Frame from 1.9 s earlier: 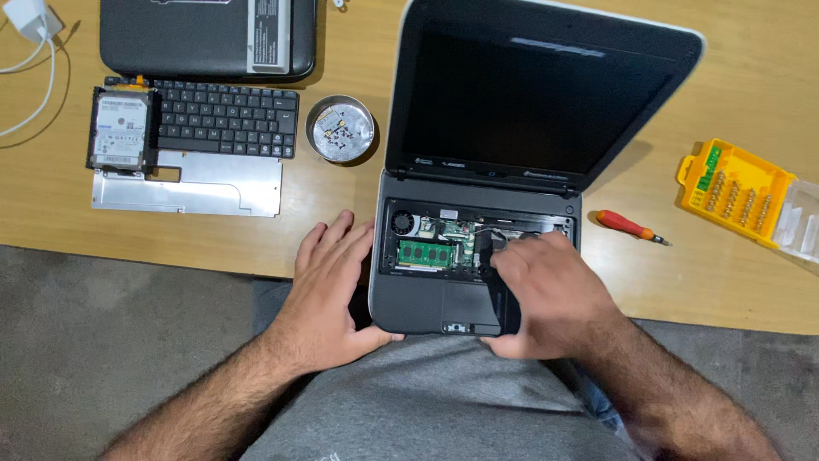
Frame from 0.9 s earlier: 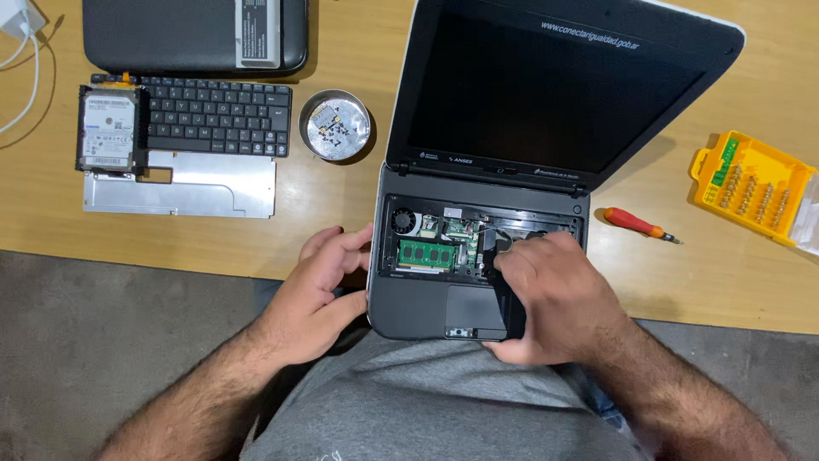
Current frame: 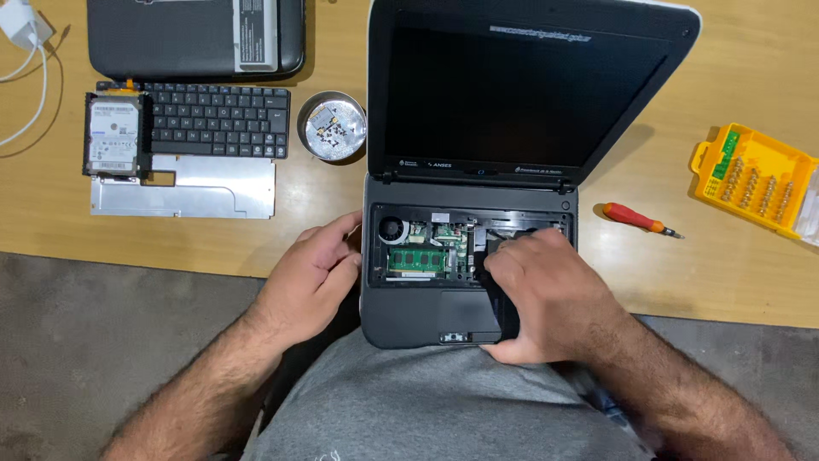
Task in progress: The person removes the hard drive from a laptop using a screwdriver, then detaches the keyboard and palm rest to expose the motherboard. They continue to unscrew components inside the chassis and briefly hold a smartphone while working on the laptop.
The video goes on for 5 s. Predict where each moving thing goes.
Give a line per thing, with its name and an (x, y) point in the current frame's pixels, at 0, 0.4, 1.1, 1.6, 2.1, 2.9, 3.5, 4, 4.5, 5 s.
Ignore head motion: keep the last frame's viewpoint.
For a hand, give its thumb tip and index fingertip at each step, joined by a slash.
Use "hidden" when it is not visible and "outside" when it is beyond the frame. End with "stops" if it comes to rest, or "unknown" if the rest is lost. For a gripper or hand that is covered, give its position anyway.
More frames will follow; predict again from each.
black palm rest cover: (466, 262) (472, 254) (473, 252) (488, 254) (544, 255) (465, 272) (381, 272) (401, 293) (407, 292) (411, 287)
hard drive in black caddy: (116, 133) (116, 133) (116, 133) (116, 133) (116, 133) (116, 133) (116, 133) (116, 133) (89, 111) outside
open white and black laptop: (473, 181) (479, 173) (485, 169) (495, 164) (496, 147) (490, 167) stops
left hand: (353, 255)/(373, 213) (367, 250)/(375, 211) (377, 255)/(376, 221) (373, 247)/(383, 223) (387, 270)/(394, 229) (364, 286)/(379, 258) (243, 273)/(264, 250) (147, 158)/(81, 128) (117, 126)/(62, 106) (204, 0)/outside
right hand: (482, 350)/(493, 275) (476, 342)/(494, 269) (484, 338)/(491, 254) (490, 348)/(507, 260) (526, 368)/(563, 277) (467, 368)/(491, 274) (489, 366)/(554, 245) (507, 319)/(513, 245) (520, 311)/(523, 244) (525, 309)/(529, 246)

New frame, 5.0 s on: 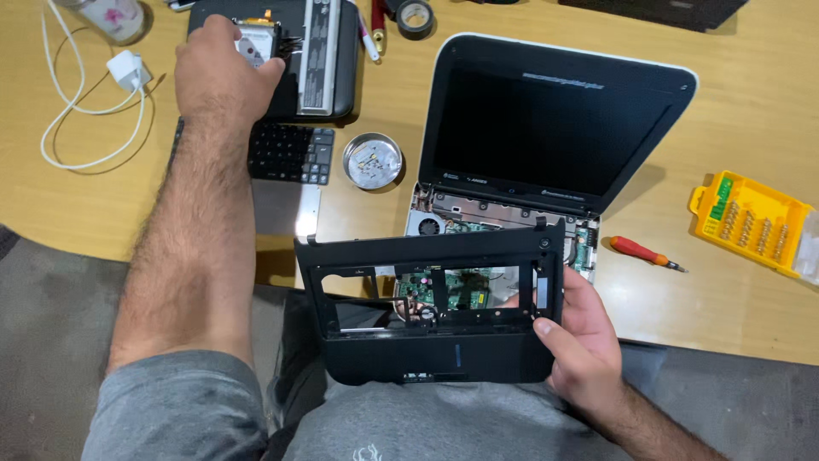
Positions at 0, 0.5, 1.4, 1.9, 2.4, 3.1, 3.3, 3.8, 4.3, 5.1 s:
black palm rest cover: (433, 305) (439, 298) (227, 188) (236, 186) (245, 186) (242, 186) (238, 185) (229, 180) (233, 184) (237, 177)
hard drive in black caddy: (256, 46) (259, 64) stops
left hand: (278, 59)/(233, 37) (268, 195)/(299, 185) (129, 216)/(128, 211) (145, 202)/(155, 212) (198, 207)/(170, 194) (314, 233)/(308, 201) (327, 229)/(297, 187) (302, 208)/(290, 184) (319, 210)/(301, 186) (322, 212)/(296, 173)
right hand: (539, 323)/(543, 266) (547, 318)/(549, 268) (511, 339)/(497, 299) (507, 342)/(496, 298) (552, 347)/(542, 311) (590, 326)/(587, 313) (585, 325)/(583, 311) stops

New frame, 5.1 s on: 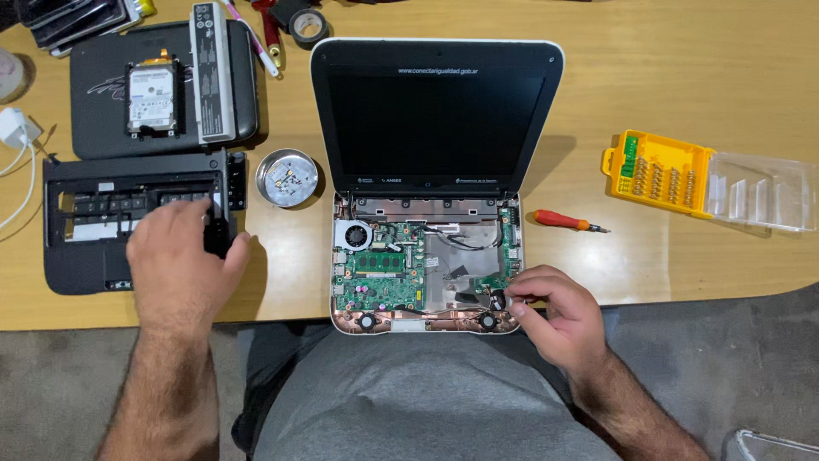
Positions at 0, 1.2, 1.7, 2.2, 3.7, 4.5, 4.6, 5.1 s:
round metal dish of screws: (288, 178) (288, 178) (286, 176) (301, 149) (291, 149) stops
red and orange screwdriver: (568, 222) (568, 222) (568, 222) (568, 222) (548, 216) (459, 276) (468, 266) (514, 213)
left hand: (240, 238)/(204, 204) (297, 218)/(268, 165) (309, 207)/(283, 157) (317, 177)/(287, 131) (334, 247)/(343, 237) (351, 240)/(352, 222) (351, 243)/(352, 225) (353, 245)/(353, 217)
right hand: (514, 302)/(512, 292) (521, 299)/(520, 282) (497, 325)/(506, 293) (500, 317)/(506, 293) (541, 220)/(536, 199) (442, 272)/(451, 262) (438, 262)/(448, 263) (489, 212)/(484, 203)

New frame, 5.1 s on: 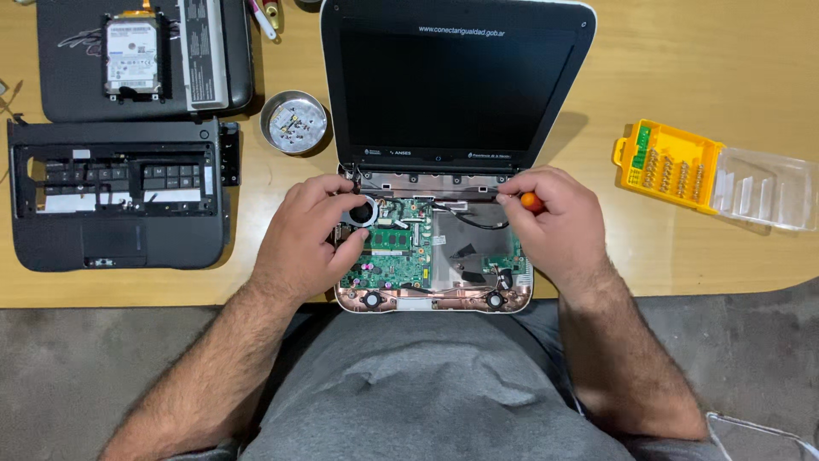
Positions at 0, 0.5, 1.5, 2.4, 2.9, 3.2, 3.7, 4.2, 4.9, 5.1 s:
red and orange screwdriver: (530, 201) (487, 223) (531, 221) (598, 222) (598, 218) (596, 218) (598, 194) (562, 182) (557, 186) (555, 189)
left hand: (361, 228)/(363, 199) (378, 247)/(372, 199) (380, 251)/(369, 196) (404, 228)/(402, 221) (416, 218)/(401, 216) (423, 220)/(410, 218) (476, 248)/(482, 234) (473, 267)/(485, 244) (469, 269)/(478, 247) (467, 269)/(477, 247)
right hand: (504, 199)/(501, 189) (481, 215)/(476, 214) (517, 212)/(507, 200) (599, 213)/(579, 204) (631, 213)/(593, 199) (634, 217)/(599, 195) (607, 192)/(601, 175) (561, 186)/(561, 164) (556, 192)/(556, 168) (552, 195)/(551, 170)

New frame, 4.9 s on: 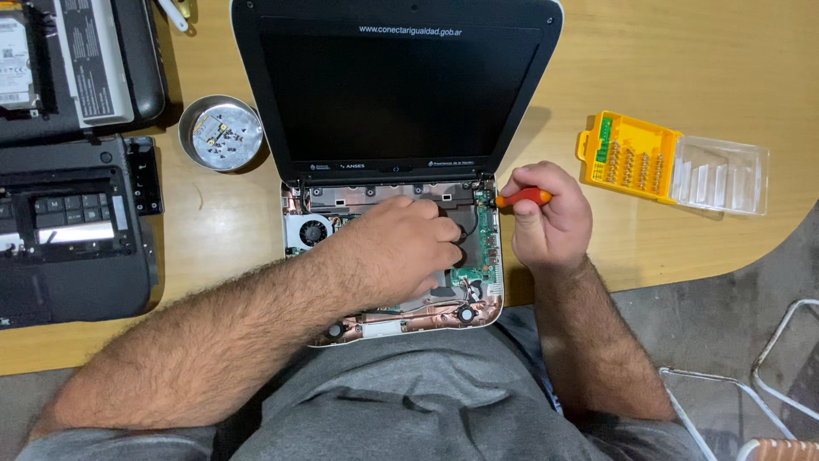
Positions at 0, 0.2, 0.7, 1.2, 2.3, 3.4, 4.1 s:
right hand: (521, 204)/(519, 175) (517, 207)/(514, 176) (516, 208)/(513, 175) (513, 212)/(514, 179) (515, 194)/(516, 176) (525, 196)/(535, 180) (535, 188)/(527, 176)

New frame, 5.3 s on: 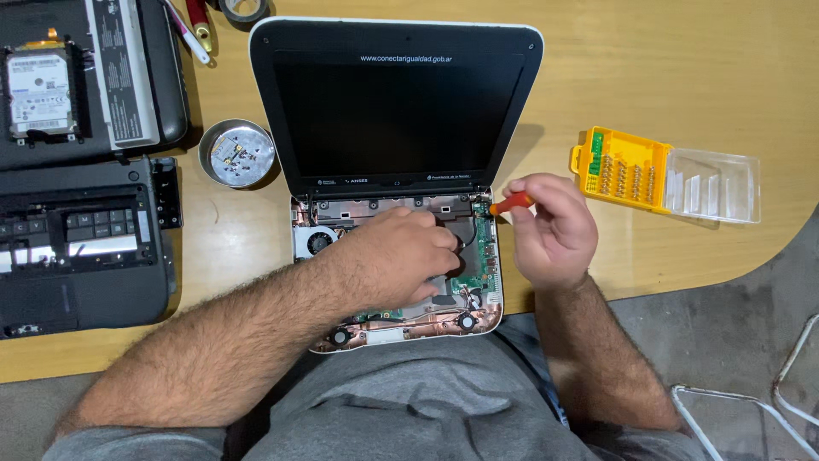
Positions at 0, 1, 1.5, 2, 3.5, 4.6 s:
red and orange screwdriver: (512, 202) (511, 207) (509, 210) (512, 206) (524, 218) (510, 208)
left hand: (433, 292)/(443, 266) (436, 286)/(442, 262) (435, 287)/(440, 264) (435, 287)/(441, 263) (450, 238)/(450, 235) (442, 266)/(440, 247)
right hand: (514, 204)/(528, 184) (511, 205)/(514, 186) (499, 206)/(513, 185) (502, 203)/(520, 175) (537, 223)/(558, 205) (505, 203)/(516, 187)

